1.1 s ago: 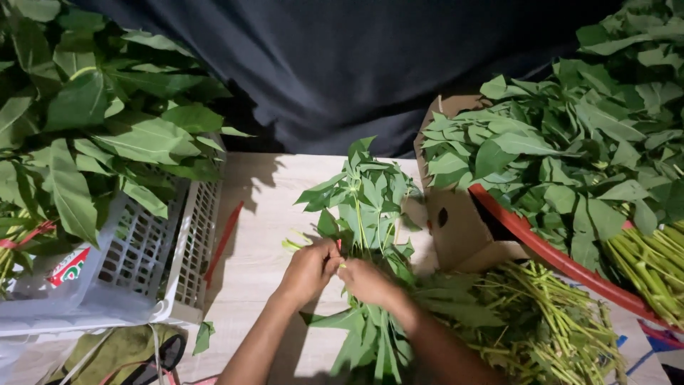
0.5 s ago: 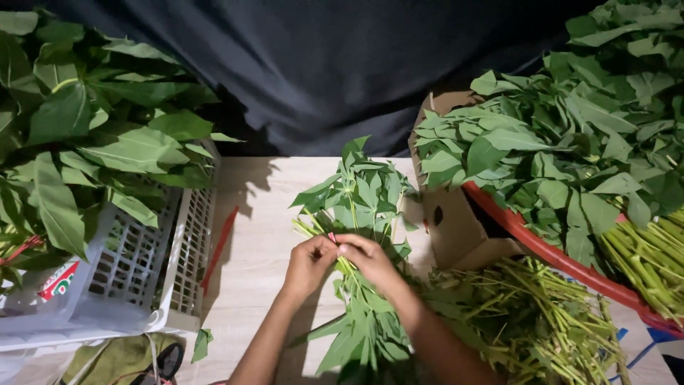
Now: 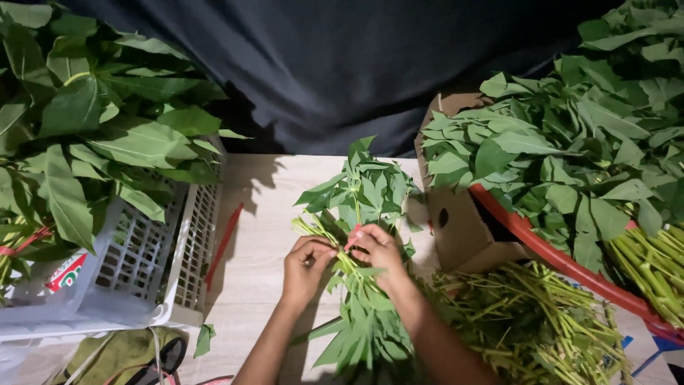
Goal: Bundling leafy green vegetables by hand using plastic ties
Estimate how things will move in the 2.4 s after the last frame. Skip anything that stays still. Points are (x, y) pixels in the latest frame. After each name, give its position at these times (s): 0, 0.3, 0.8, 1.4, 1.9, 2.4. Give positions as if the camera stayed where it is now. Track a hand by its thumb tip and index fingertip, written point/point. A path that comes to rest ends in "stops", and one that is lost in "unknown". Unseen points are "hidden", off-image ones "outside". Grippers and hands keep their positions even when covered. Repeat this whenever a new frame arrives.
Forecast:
bunch of leafy green stems: (360, 291) (365, 290) (370, 297) (370, 302) stops
red plastic tie: (348, 245) (345, 245) (343, 260) (335, 268) (339, 272) (344, 276)
left hand: (337, 254)/(335, 252) (321, 261)/(318, 266) (327, 266)/(321, 271) (333, 276)/(334, 281) (336, 267)/(337, 266) (338, 275)/(340, 271)
right hand: (359, 233)/(357, 231) (373, 227)/(373, 228) (349, 242)/(343, 241) (339, 266)/(336, 272) stops

